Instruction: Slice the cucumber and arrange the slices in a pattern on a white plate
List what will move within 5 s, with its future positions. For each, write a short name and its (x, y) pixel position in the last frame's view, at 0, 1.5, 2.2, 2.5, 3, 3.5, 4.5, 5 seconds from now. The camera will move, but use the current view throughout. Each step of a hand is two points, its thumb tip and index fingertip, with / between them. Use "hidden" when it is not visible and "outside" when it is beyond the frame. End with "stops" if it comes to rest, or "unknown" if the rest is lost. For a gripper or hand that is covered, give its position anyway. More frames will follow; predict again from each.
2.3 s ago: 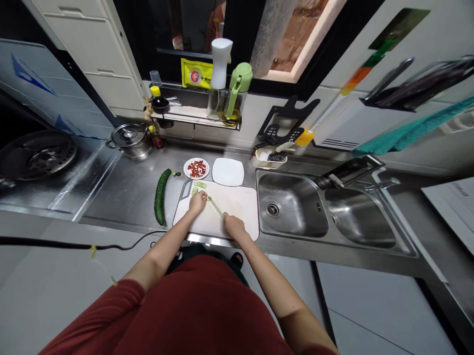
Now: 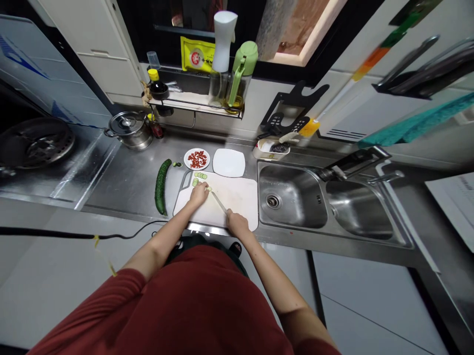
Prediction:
kitchen knife with black handle: (222, 205) (234, 204) stops
cucumber slice: (209, 188) (195, 185) stops
left hand: (207, 190)/(208, 187) (191, 186)/(193, 183) (190, 186)/(193, 183) (191, 186)/(194, 184) (193, 187)/(195, 182) (195, 185)/(200, 185) (193, 187)/(200, 186) (189, 182)/(197, 178)
right hand: (230, 217)/(228, 215) (237, 215)/(241, 209) stops

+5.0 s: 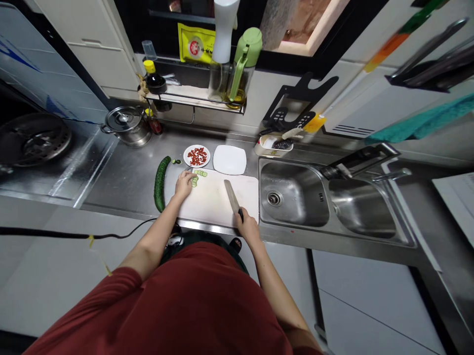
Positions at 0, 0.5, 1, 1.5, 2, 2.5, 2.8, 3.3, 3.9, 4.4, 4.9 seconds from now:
kitchen knife with black handle: (233, 201) (234, 202) (234, 201) (234, 202) (234, 201) (228, 203) (226, 206) stops
cucumber slice: (205, 174) (205, 174) (205, 174) (205, 175) (209, 181) (211, 187) stops
left hand: (189, 180)/(197, 176) (203, 176)/(204, 172) (204, 175)/(205, 172) (205, 177)/(207, 176) (208, 181)/(209, 179) (209, 187)/(208, 188) (210, 191)/(209, 188) (210, 191)/(209, 188) (207, 190)/(209, 188) stops
right hand: (238, 214)/(241, 208) (238, 215)/(241, 208) (237, 214)/(240, 208) (238, 215)/(240, 209) (238, 214)/(241, 208) (233, 216)/(236, 210) (232, 220)/(234, 216) stops

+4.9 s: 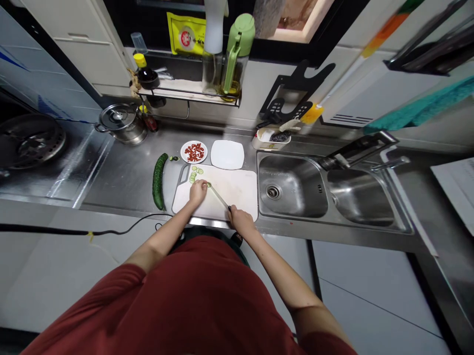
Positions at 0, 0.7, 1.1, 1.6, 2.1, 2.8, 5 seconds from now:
cucumber slice: (209, 184) (209, 185) (209, 185) (209, 185) (208, 184) (208, 184) (191, 183)
left hand: (204, 186)/(207, 183) (204, 186)/(207, 184) (204, 186)/(207, 184) (204, 185)/(207, 183) (204, 186)/(207, 183) (206, 186)/(207, 183) (191, 182)/(190, 182)

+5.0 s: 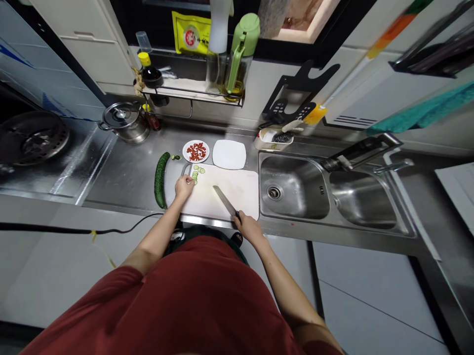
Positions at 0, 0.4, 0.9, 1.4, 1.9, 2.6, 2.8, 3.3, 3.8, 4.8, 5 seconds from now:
kitchen knife with black handle: (228, 204) (228, 204) (228, 205) (228, 204) (228, 204) (228, 204) (229, 204) (227, 203) (224, 202) (220, 201) (219, 201)
cucumber slice: (202, 171) (202, 171) (202, 171) (202, 171) (202, 171) (203, 171) (207, 175) (209, 183) stops
left hand: (193, 181)/(192, 181) (190, 181)/(191, 178) (191, 181)/(191, 176) (194, 181)/(194, 178) (196, 176)/(197, 173) (203, 171)/(204, 169) (207, 176)/(207, 173) (206, 186)/(208, 181) stops
right hand: (234, 217)/(238, 217) (234, 217)/(238, 217) (234, 217)/(238, 217) (234, 217)/(238, 217) (234, 217)/(238, 217) (234, 217)/(238, 217) (234, 217)/(238, 218) (231, 216)/(236, 216) (229, 215)/(234, 215) (226, 215)/(228, 215) (226, 215)/(227, 215)

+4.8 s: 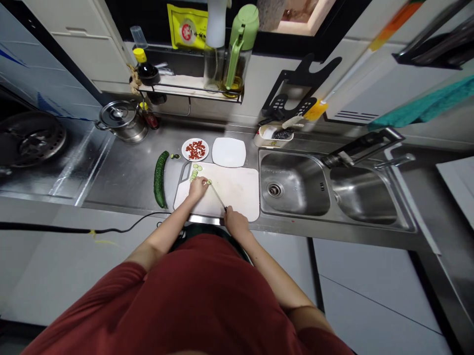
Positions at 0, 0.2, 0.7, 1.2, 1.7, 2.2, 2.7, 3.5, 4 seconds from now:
kitchen knife with black handle: (220, 200) (219, 200) (220, 199) (219, 198) (221, 200) (221, 199) (220, 200) (222, 203) (231, 199)
right hand: (227, 213)/(228, 214) (226, 214)/(227, 213) (226, 214)/(227, 213) (227, 213)/(227, 212) (227, 213)/(228, 212) (227, 213)/(228, 212) (227, 213)/(228, 212) (229, 218)/(231, 218) (235, 214)/(238, 215)

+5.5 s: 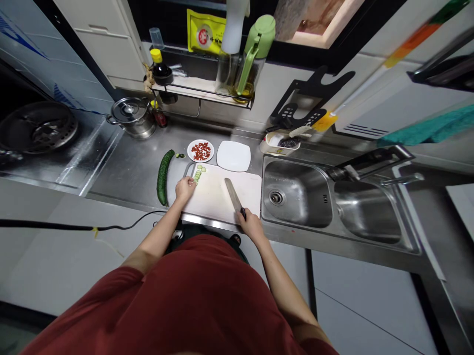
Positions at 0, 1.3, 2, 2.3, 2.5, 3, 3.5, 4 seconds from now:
kitchen knife with black handle: (236, 199) (237, 199) (232, 201) (229, 204) (228, 204) stops
cucumber slice: (204, 170) (212, 177) (216, 184) stops
left hand: (195, 183)/(193, 181) (210, 176)/(211, 175) (212, 185)/(214, 183) stops

